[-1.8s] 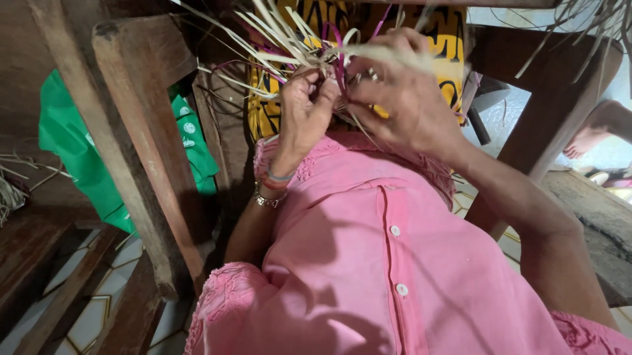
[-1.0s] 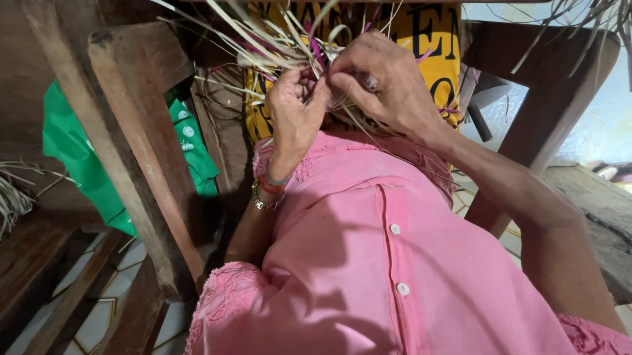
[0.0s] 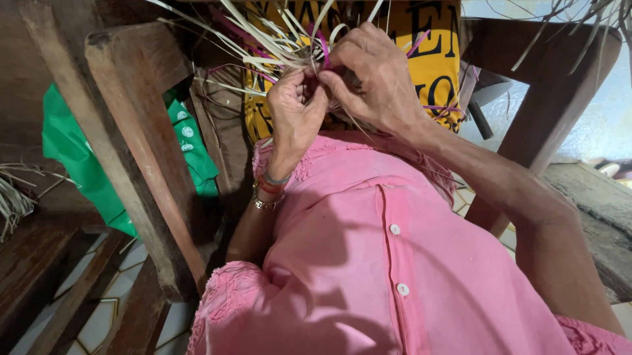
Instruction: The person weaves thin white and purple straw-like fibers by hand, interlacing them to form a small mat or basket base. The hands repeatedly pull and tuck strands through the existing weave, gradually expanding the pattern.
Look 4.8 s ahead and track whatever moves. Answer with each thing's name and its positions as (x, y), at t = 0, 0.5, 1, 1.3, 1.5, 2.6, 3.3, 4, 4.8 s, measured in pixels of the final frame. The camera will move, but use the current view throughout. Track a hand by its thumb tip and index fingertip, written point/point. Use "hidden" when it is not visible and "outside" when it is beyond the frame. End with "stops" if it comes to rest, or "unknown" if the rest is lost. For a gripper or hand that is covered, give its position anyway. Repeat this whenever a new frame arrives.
white and purple straw weaving: (322, 65) (322, 69) (318, 70) (317, 70) (318, 71) (323, 66) (335, 69) (332, 81) (342, 83)
left hand: (323, 80)/(328, 75) (328, 75)/(323, 72) (319, 94)/(314, 85) (310, 94)/(309, 78) (308, 87)/(309, 77) (29, 305)/(46, 301) (311, 97)/(313, 93) (335, 118)/(330, 105) (346, 107)/(339, 103)
right hand: (319, 69)/(334, 68) (327, 77)/(333, 76) (326, 80)/(327, 81) (321, 84)/(326, 82) (324, 79)/(321, 76) (316, 90)/(318, 83) (324, 101)/(326, 95) (342, 88)/(341, 86) (365, 82)/(369, 91)

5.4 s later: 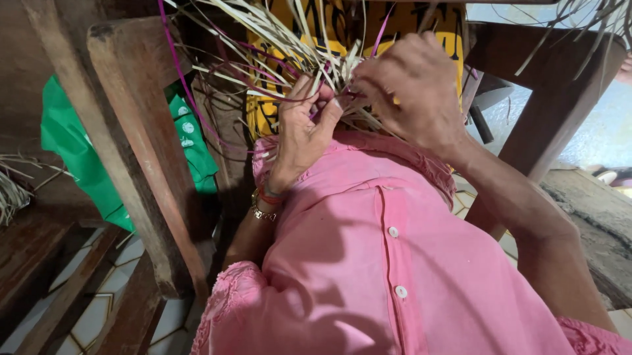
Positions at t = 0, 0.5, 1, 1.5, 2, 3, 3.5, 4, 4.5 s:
white and purple straw weaving: (340, 81) (338, 77) (342, 79) (339, 77) (347, 71) (346, 70) (342, 66) (343, 57) (329, 55)
left hand: (336, 100)/(334, 104) (336, 103)/(336, 101) (343, 98)/(339, 102) (336, 105)/(338, 94) (332, 84)/(331, 97) (347, 91)/(348, 97) (332, 82)/(335, 80) (333, 80)/(339, 74) (325, 83)/(316, 64)
right hand: (361, 70)/(364, 71) (360, 79)/(347, 75) (364, 61)/(366, 65) (343, 87)/(348, 89) (350, 106)/(340, 102) (379, 81)/(368, 82) (345, 82)/(341, 70) (359, 81)/(352, 66) (339, 76)/(333, 61)

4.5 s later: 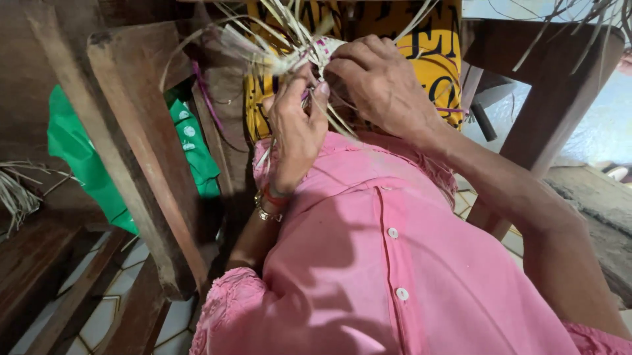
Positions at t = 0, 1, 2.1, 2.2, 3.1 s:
left hand: (321, 86)/(312, 67) (319, 80)/(300, 66) (330, 138)/(341, 125) (315, 118)/(321, 108) (317, 99)/(320, 98)
right hand: (334, 78)/(328, 63) (352, 99)/(357, 94) (322, 97)/(316, 89) (328, 100)/(318, 90) (329, 76)/(338, 76)

